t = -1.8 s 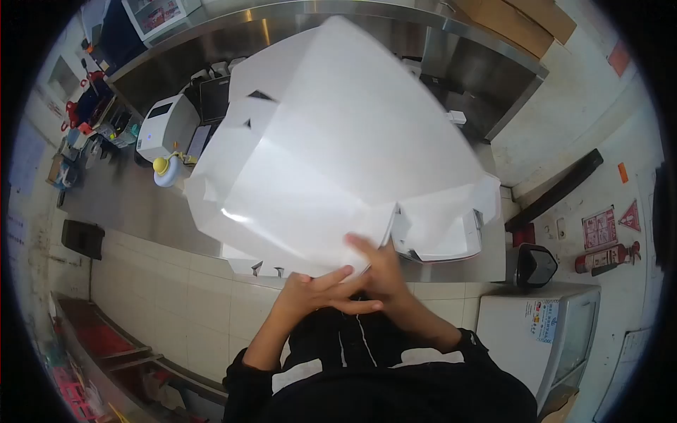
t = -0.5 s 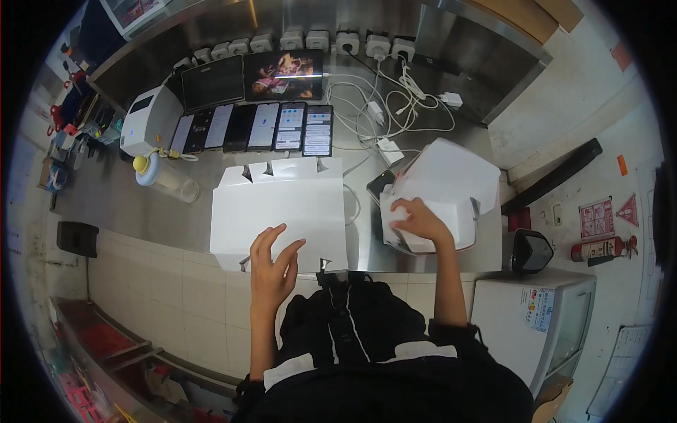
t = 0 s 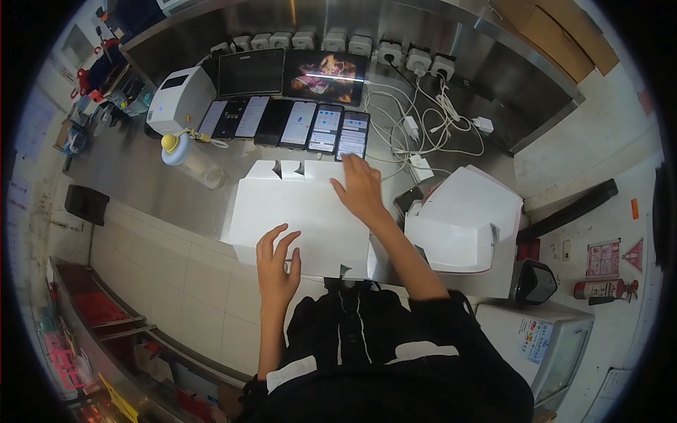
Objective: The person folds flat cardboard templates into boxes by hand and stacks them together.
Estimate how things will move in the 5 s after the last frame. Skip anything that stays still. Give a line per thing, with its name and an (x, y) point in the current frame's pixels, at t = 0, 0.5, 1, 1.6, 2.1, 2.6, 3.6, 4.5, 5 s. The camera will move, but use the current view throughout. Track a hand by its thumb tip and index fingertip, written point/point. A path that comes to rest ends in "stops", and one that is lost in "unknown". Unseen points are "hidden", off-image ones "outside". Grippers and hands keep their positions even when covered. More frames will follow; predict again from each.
white, green and red cardboard box: (301, 218) (297, 217) (295, 221) (287, 215) (335, 228) (313, 183) (471, 214) (463, 223) (463, 223)
white, green and red cardboard box: hidden hidden hidden (305, 214) (305, 214) (305, 214) (305, 214) (305, 214) (291, 213)
left hand: (294, 253)/(299, 237) (313, 215)/(313, 210) (313, 218)/(308, 204) (317, 239)/(290, 211) (258, 249)/(229, 216) (278, 249)/(289, 237) (311, 244)/(306, 251) (294, 228)/(290, 209) (317, 192)/(320, 192)
right hand: (335, 180)/(344, 158) (341, 199)/(335, 188) (360, 223)/(350, 207) (351, 256)/(338, 241) (372, 206)/(378, 203) (355, 218)/(354, 210) (482, 241)/(489, 238) (328, 172)/(340, 154) (333, 210)/(327, 200)

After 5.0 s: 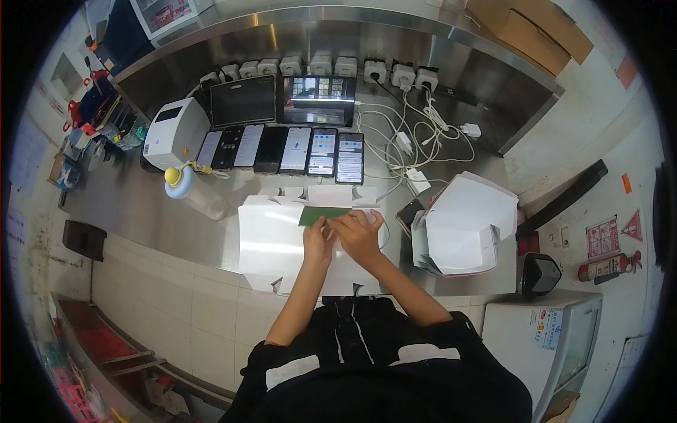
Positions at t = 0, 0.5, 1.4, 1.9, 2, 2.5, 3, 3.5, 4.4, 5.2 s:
white, green and red cardboard box: (301, 238) (280, 223) (336, 258) (325, 258) (315, 259) (306, 224) (493, 174) (464, 230) (467, 227) (476, 232)
left hand: (324, 215)/(326, 215) (304, 237)/(298, 219) (279, 242)/(287, 238) (319, 302)/(288, 265) (303, 301)/(298, 275) (324, 316)/(308, 280) (377, 274)/(413, 331) (325, 274)/(344, 272) (398, 284)/(415, 265) (412, 247)/(426, 253)
right hand: (342, 231)/(335, 222) (373, 236)/(358, 234) (355, 239)/(358, 221) (368, 240)/(371, 221) (364, 271)/(363, 258) (349, 258)/(348, 252) (478, 221)/(475, 220) (483, 244)/(495, 241) (494, 249)/(500, 252) (484, 256)/(501, 253)

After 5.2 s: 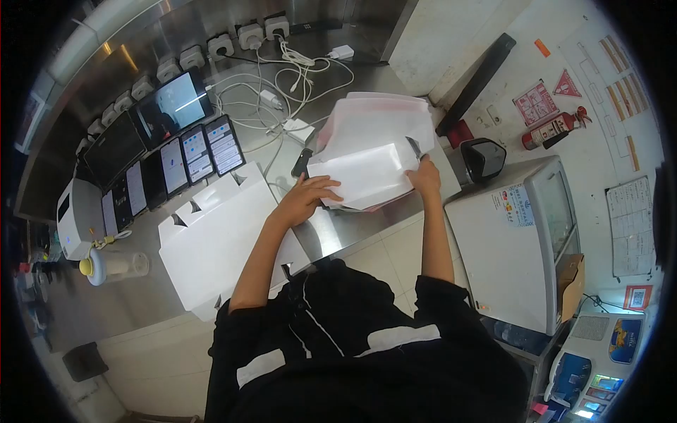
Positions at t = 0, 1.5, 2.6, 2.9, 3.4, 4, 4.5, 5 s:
white, green and red cardboard box: (370, 157) (284, 181) (284, 181) (284, 181) (284, 181) (284, 181) hidden hidden
white, green and red cardboard box: (222, 241) (222, 241) (173, 260) (201, 238) (199, 247) (150, 196) (373, 132) (385, 150)
stack of nested cardboard boxes: (376, 199) (350, 210) stops
left hand: (318, 201)/(335, 200) (223, 234)/(226, 228) (207, 263)/(190, 242) (199, 301)/(196, 272) (232, 293)/(197, 273) (246, 277)/(215, 268) (298, 243)/(326, 248) (248, 259)/(246, 243)
right hand: (407, 171)/(424, 160) (235, 205)/(219, 194) (225, 271)/(204, 260) (182, 207)/(171, 182) (228, 244)/(223, 233) (237, 269)/(261, 178) (408, 147)/(412, 141) (406, 173)/(424, 163)

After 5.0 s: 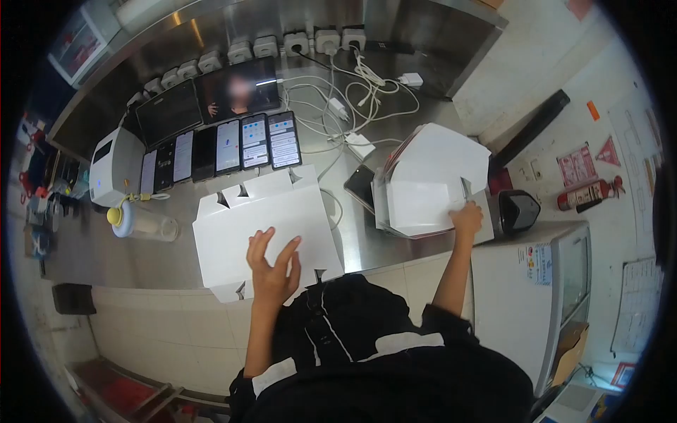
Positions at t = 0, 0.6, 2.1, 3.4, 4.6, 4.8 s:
white, green and red cardboard box: (436, 184) (424, 170) (385, 197) (385, 197) (385, 197) hidden
white, green and red cardboard box: (264, 231) (264, 231) (201, 262) (258, 284) (215, 219) (311, 164)
left hand: (292, 256)/(297, 241) (249, 270)/(243, 252) (265, 254)/(244, 233) (290, 335)/(277, 322) (273, 291)/(274, 293) (317, 270)/(359, 299)
right hand: (449, 211)/(468, 204) (378, 208)/(390, 193) (287, 258)/(269, 247) (316, 265)/(315, 258) (293, 276)/(313, 250) (325, 274)/(342, 223)

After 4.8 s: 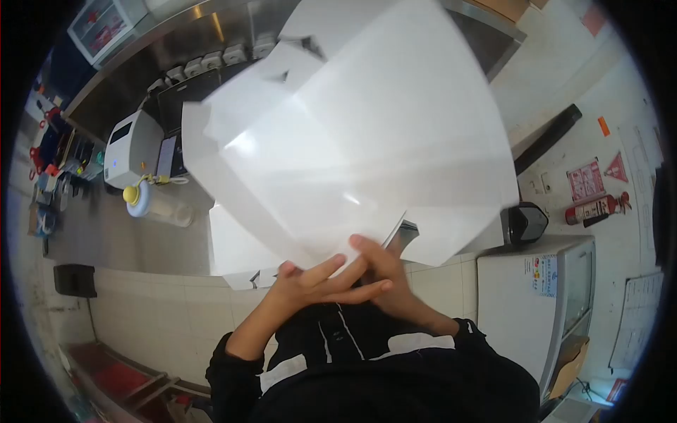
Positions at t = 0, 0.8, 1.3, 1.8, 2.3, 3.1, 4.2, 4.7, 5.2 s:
white, green and red cardboard box: (354, 148) (459, 185) (446, 161) (433, 160) stops
white, green and red cardboard box: (281, 224) (281, 224) (281, 224) (281, 224) (281, 224) (244, 224) (315, 214) (273, 178) (467, 91)
stack of nested cardboard boxes: (441, 224) (441, 224) (448, 209) (443, 209) (446, 177) stops
left hand: (343, 256)/(388, 283) (329, 265)/(349, 262) (311, 259)/(323, 244) (286, 263)/(288, 243) (291, 244)/(282, 228) (272, 231)/(268, 214) (282, 254)/(268, 234) (286, 255)/(298, 244) (353, 237)/(393, 269)
right hand: (353, 259)/(370, 212) (463, 206)/(479, 208) (403, 207)/(412, 184) (391, 181)/(394, 166) (301, 193)/(293, 172) (327, 229)/(303, 220) (363, 189)/(368, 183) (327, 229)/(312, 218) (453, 121)/(457, 119)

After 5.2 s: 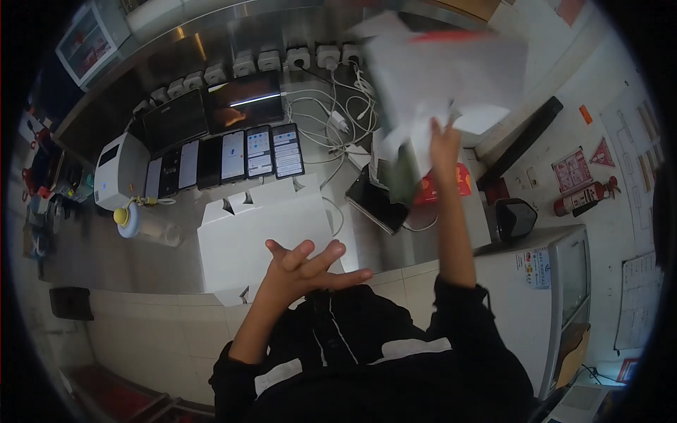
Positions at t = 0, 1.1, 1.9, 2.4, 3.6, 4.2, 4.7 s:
white, green and red cardboard box: (439, 95) (436, 194) (433, 192) (431, 217) (427, 213) stops
stack of nested cardboard boxes: (439, 185) (427, 227) (425, 232) (430, 246) stops
left hand: (332, 248)/(370, 275) (394, 216)/(388, 206) (404, 229)/(409, 204) (387, 247)/(398, 232) (384, 258)/(384, 248) (315, 260)/(313, 247) (279, 253)/(282, 244)
right hand: (426, 126)/(431, 124) (449, 213)/(465, 212) (452, 217)/(466, 215) (452, 226)/(468, 218) (400, 266)/(393, 259) (300, 220)/(300, 194) (281, 212)/(274, 199)

